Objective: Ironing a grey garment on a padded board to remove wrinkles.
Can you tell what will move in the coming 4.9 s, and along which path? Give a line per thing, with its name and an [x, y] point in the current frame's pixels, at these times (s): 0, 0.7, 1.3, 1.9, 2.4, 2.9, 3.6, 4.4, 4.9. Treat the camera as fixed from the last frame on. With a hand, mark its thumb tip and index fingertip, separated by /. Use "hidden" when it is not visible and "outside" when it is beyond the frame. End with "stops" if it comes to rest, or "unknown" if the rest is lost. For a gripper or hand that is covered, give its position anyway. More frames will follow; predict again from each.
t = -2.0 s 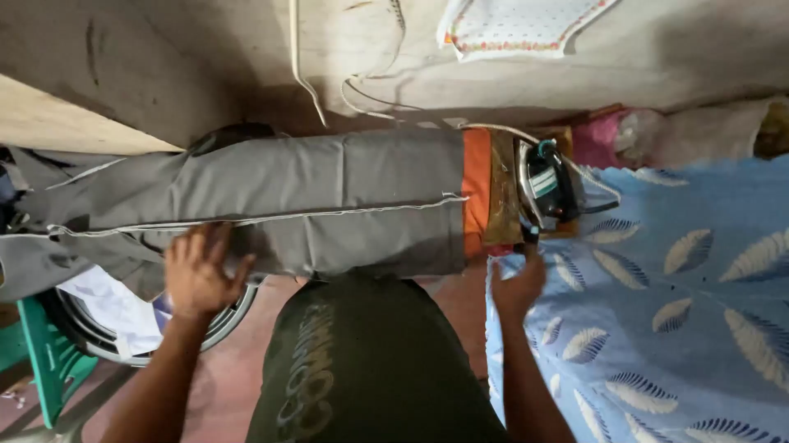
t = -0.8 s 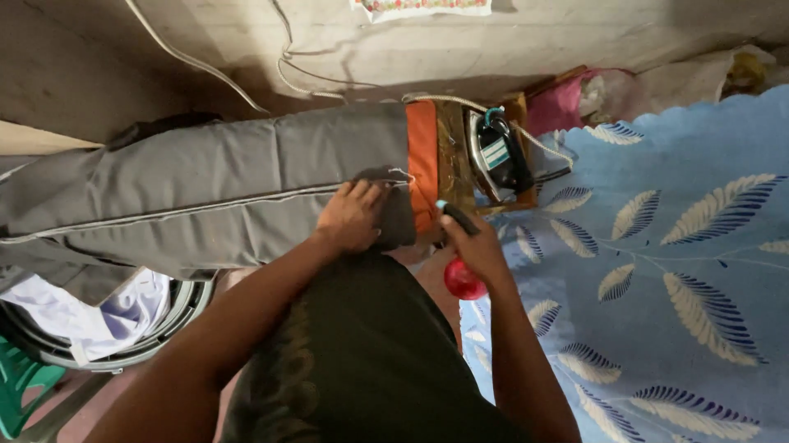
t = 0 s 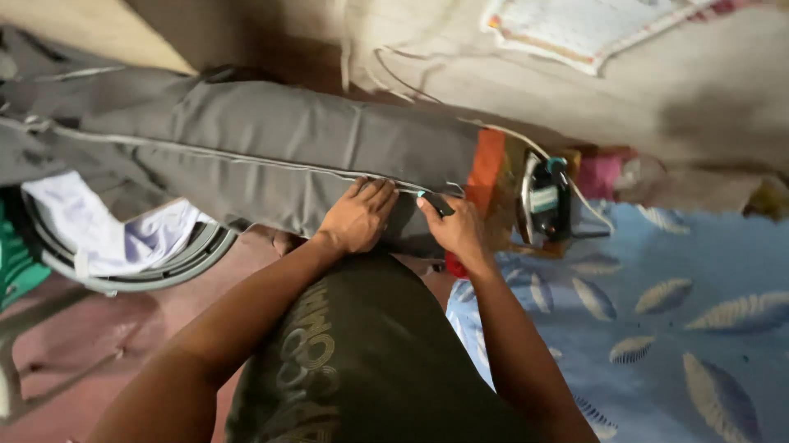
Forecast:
teal and black clothes iron: [545, 201] [545, 201] [545, 201] [545, 201] [545, 201] [545, 201] [549, 199] [547, 205] [493, 219]
red spray bottle with black nozzle: [449, 240] [285, 201] [174, 171] [416, 259] [523, 270] [525, 259] stops
grey trousers: [234, 154] [234, 154] [234, 154] [237, 153] [256, 146] [264, 153] stops
left hand: [384, 225]/[396, 194] [221, 191]/[202, 152] [101, 171]/[65, 135] [191, 181]/[172, 110] [358, 213]/[367, 178] [420, 227]/[438, 167] [412, 226]/[414, 186] [406, 229]/[421, 192] [405, 228]/[415, 201]
right hand: [424, 197]/[436, 214] [237, 177]/[261, 174] [109, 157]/[144, 155] [421, 227]/[427, 224] [536, 252]/[536, 265] [516, 256]/[540, 250] [556, 177]/[563, 175] [551, 196]/[560, 186] [494, 214]/[497, 197]

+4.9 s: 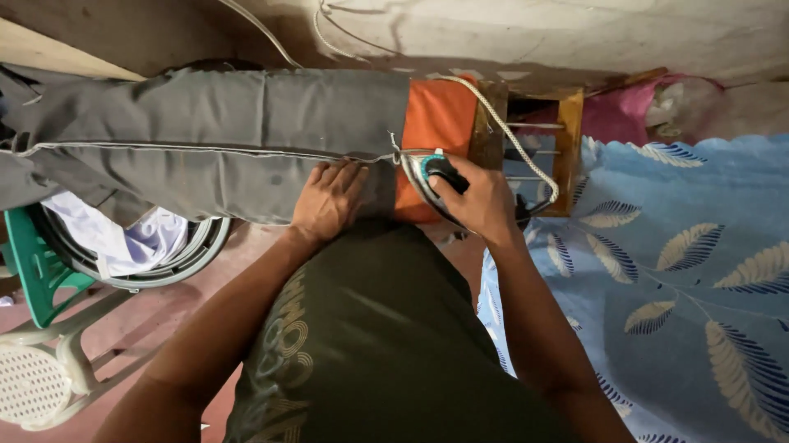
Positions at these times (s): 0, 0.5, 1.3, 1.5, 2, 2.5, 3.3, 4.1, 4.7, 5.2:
teal and black clothes iron: [444, 182] [446, 183] [430, 179] [429, 177] [418, 171] [394, 165] [368, 157] [344, 154] [349, 139] [361, 142]
left hand: [362, 202]/[365, 172] [365, 200]/[371, 171] [375, 202]/[375, 184] [380, 186]/[389, 143] [379, 194]/[399, 121] [329, 195]/[314, 160] [313, 189]/[297, 151] [238, 166]/[234, 139] [240, 166]/[231, 137] [315, 182]/[320, 155]
right hand: [436, 176]/[440, 156] [438, 179]/[449, 160] [418, 180]/[426, 158] [412, 179]/[427, 157] [409, 178]/[409, 152] [376, 171]/[380, 149] [349, 171]/[377, 149] [318, 169]/[349, 150] [321, 137]/[360, 130] [335, 137]/[374, 129]

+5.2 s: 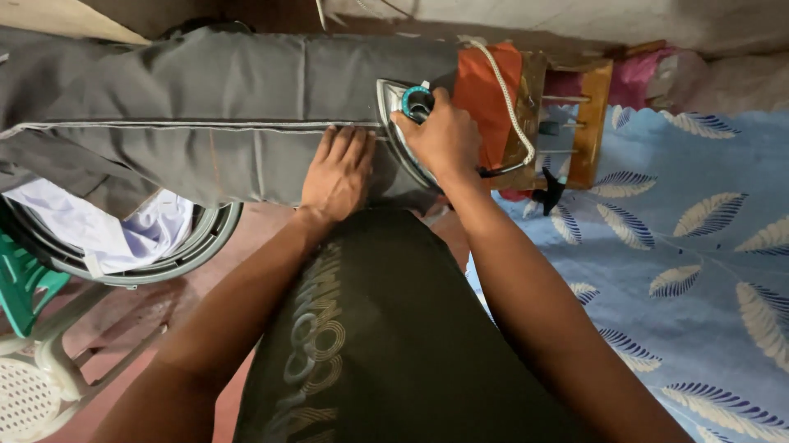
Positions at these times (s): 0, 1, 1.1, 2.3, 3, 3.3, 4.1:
teal and black clothes iron: [414, 121] [429, 154] [429, 151] [427, 102] [415, 139] [408, 135] [336, 127]
left hand: [369, 164]/[374, 135] [378, 170]/[372, 126] [376, 167]/[371, 124] [379, 164]/[371, 117] [357, 161]/[353, 139] [331, 154]/[323, 134] [251, 134]/[240, 119]
right hand: [395, 116]/[432, 107] [426, 164]/[440, 146] [425, 159]/[439, 141] [417, 105]/[446, 95] [408, 160]/[436, 137] [398, 153]/[423, 132] [331, 142]/[350, 121]

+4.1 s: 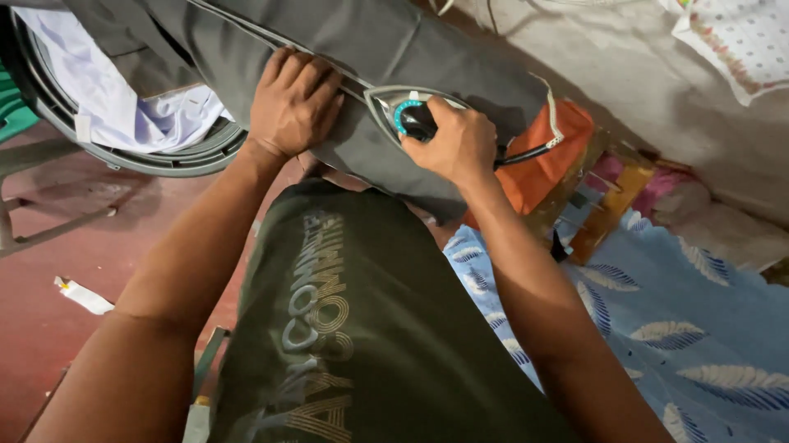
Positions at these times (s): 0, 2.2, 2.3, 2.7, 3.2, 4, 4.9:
teal and black clothes iron: [419, 121] [446, 150] [460, 158] [442, 142] [323, 68] outside outside
grey trousers: [314, 52] [314, 52] [314, 52] [314, 52] [314, 52] [229, 33] [273, 41]
right hand: [406, 132]/[436, 122] [430, 161]/[453, 143] [444, 167]/[468, 150] [427, 153]/[445, 135] [304, 83]/[334, 64] outside [164, 18]/outside

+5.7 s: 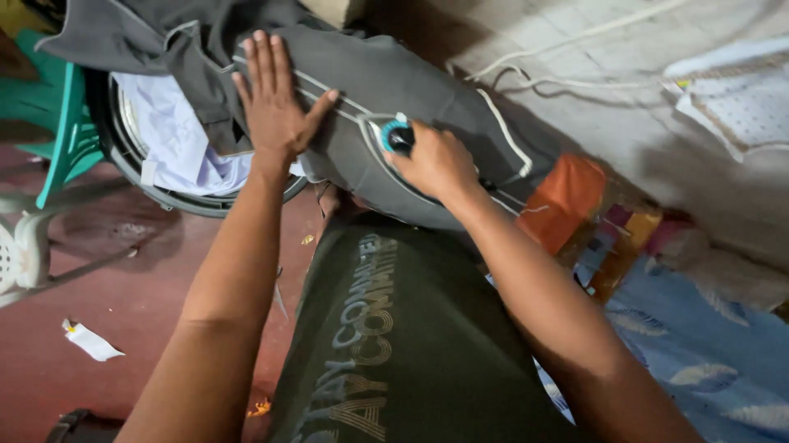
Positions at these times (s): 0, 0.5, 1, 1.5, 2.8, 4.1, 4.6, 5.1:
teal and black clothes iron: [402, 143] [460, 176] [405, 131] [380, 119] [410, 121] [493, 195] [562, 258] [565, 276]
grey trousers: [327, 98] [327, 98] [321, 109] [312, 99] [313, 106] [355, 112] stops
left hand: [335, 90]/[273, 37] [323, 78]/[270, 31] [281, 14]/[260, 35] [259, 10]/[253, 36] outside/[239, 33] [382, 108]/[343, 48] [472, 193]/[494, 151] [487, 248]/[537, 192]
right hand: [386, 156]/[412, 135] [443, 189]/[466, 179] [384, 144]/[414, 138] [357, 131]/[378, 122] [392, 137]/[413, 126] [477, 205]/[492, 176] [552, 258]/[568, 253] [554, 278]/[570, 267]

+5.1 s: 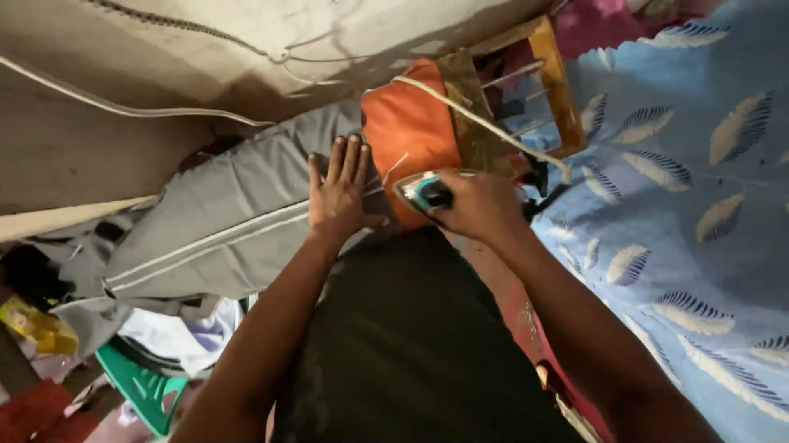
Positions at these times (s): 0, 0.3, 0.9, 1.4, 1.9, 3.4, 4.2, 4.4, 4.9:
teal and black clothes iron: [441, 197] [410, 183] [362, 168] [346, 171] [345, 188] [314, 197] [223, 223] [239, 219] [330, 197]
left hand: [384, 225]/[367, 147] [384, 224]/[367, 143] [171, 231]/[114, 238] [187, 224]/[105, 233] [197, 229]/[103, 235] [192, 232]/[104, 240] [156, 264]/[106, 258] [217, 261]/[170, 241] [236, 257]/[197, 235]
right hand: [430, 210]/[440, 184] [403, 205]/[392, 175] [353, 182]/[366, 159] [334, 187]/[351, 166] [346, 213]/[353, 189] [309, 217]/[322, 196] [213, 248]/[220, 230] [227, 250]/[230, 228] [324, 215]/[333, 193]

